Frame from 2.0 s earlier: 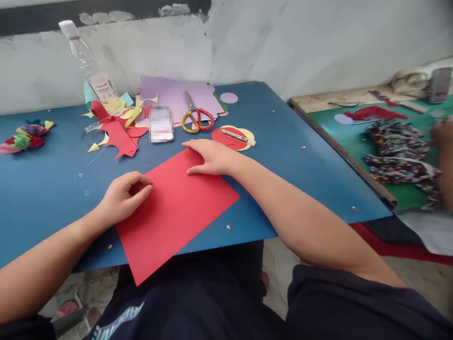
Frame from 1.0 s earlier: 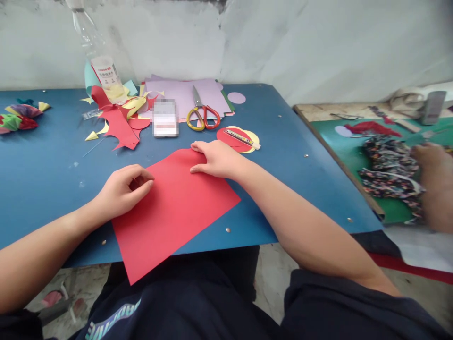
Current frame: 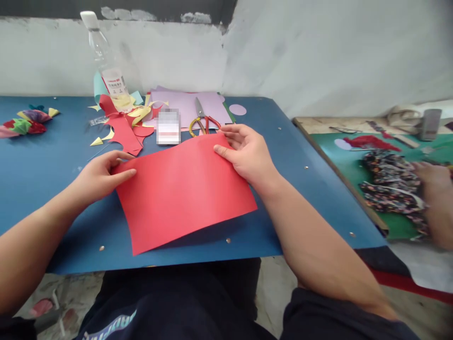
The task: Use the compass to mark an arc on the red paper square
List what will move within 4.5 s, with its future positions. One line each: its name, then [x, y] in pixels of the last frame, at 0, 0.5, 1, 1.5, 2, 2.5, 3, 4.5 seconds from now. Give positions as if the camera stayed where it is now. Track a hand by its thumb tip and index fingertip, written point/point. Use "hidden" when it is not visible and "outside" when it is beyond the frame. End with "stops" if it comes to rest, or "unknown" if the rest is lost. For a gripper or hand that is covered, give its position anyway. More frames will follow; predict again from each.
red paper sheet: [185, 191] [162, 200] [177, 211] [163, 196] [187, 200] [184, 191] [171, 194] [164, 196]
blue and white drawing compass: [241, 167] [237, 164] [233, 160] [234, 141] [233, 138] [201, 127] [131, 152] [128, 167]
right hand: [212, 149]/[218, 131] [216, 163]/[216, 154] [229, 142]/[225, 144] [240, 128]/[240, 132] [232, 133]/[236, 133] [196, 117]/[210, 117] [128, 147]/[140, 146] [137, 156]/[136, 160]

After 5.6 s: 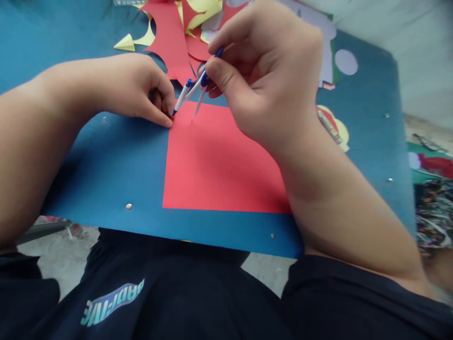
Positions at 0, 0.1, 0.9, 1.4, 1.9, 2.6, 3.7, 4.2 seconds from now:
blue and white drawing compass: [195, 87] [195, 86] [190, 105] [185, 97] [192, 87] [183, 101] [186, 109] [189, 110]
left hand: [173, 123]/[165, 119] [174, 127]/[164, 117] [169, 127]/[174, 112] [172, 109]/[169, 103] [166, 105]/[166, 99] [167, 103]/[168, 100] unknown

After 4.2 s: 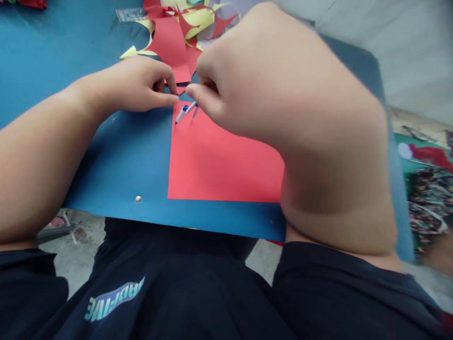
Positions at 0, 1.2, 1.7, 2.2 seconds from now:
blue and white drawing compass: [190, 109] [204, 91] [206, 111] [185, 95]
right hand: [204, 85]/[210, 99] [223, 59]/[207, 62] [227, 77]/[226, 101] [184, 58]/[188, 53]

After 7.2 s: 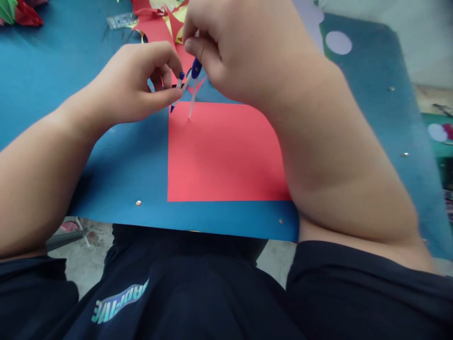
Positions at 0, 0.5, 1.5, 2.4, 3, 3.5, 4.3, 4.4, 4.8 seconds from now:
blue and white drawing compass: [189, 85] [190, 86] [185, 109] [179, 97] [205, 97] [202, 105] [195, 86] [192, 87] [186, 90]
left hand: [178, 100]/[183, 85] [184, 103]/[186, 86] [171, 118]/[169, 106] [172, 113]/[175, 105] [164, 108]/[168, 105] [171, 103]/[177, 97] [179, 101]/[192, 96] [177, 99]/[191, 94] [172, 92]/[179, 94]
right hand: [196, 41]/[189, 39] [202, 40]/[191, 41] [193, 69]/[182, 76] [183, 56]/[176, 55] [202, 68]/[229, 66] [203, 76]/[219, 75] [182, 50]/[186, 54] [178, 52]/[180, 54] [177, 58]/[170, 72]

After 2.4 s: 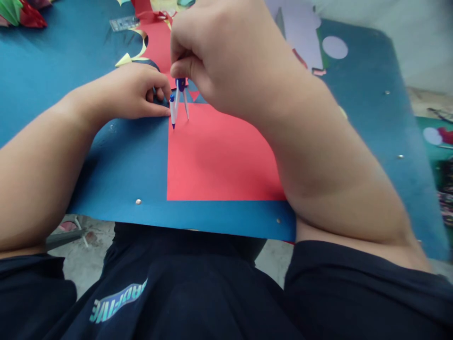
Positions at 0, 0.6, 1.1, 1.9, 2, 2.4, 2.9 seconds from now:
blue and white drawing compass: [179, 98] [205, 98] [201, 106] [195, 88] [192, 88] [187, 91] [191, 91]
left hand: [173, 113]/[176, 106] [164, 109]/[169, 106] [172, 104]/[177, 98] [179, 102]/[192, 97] [178, 100]/[191, 95] [173, 93]/[180, 95] [173, 94]/[180, 98]
right hand: [184, 59]/[177, 58] [202, 70]/[228, 69] [202, 78]/[219, 77] [183, 52]/[186, 56] [179, 54]/[181, 57] [177, 60]/[171, 73] [186, 62]/[190, 72]

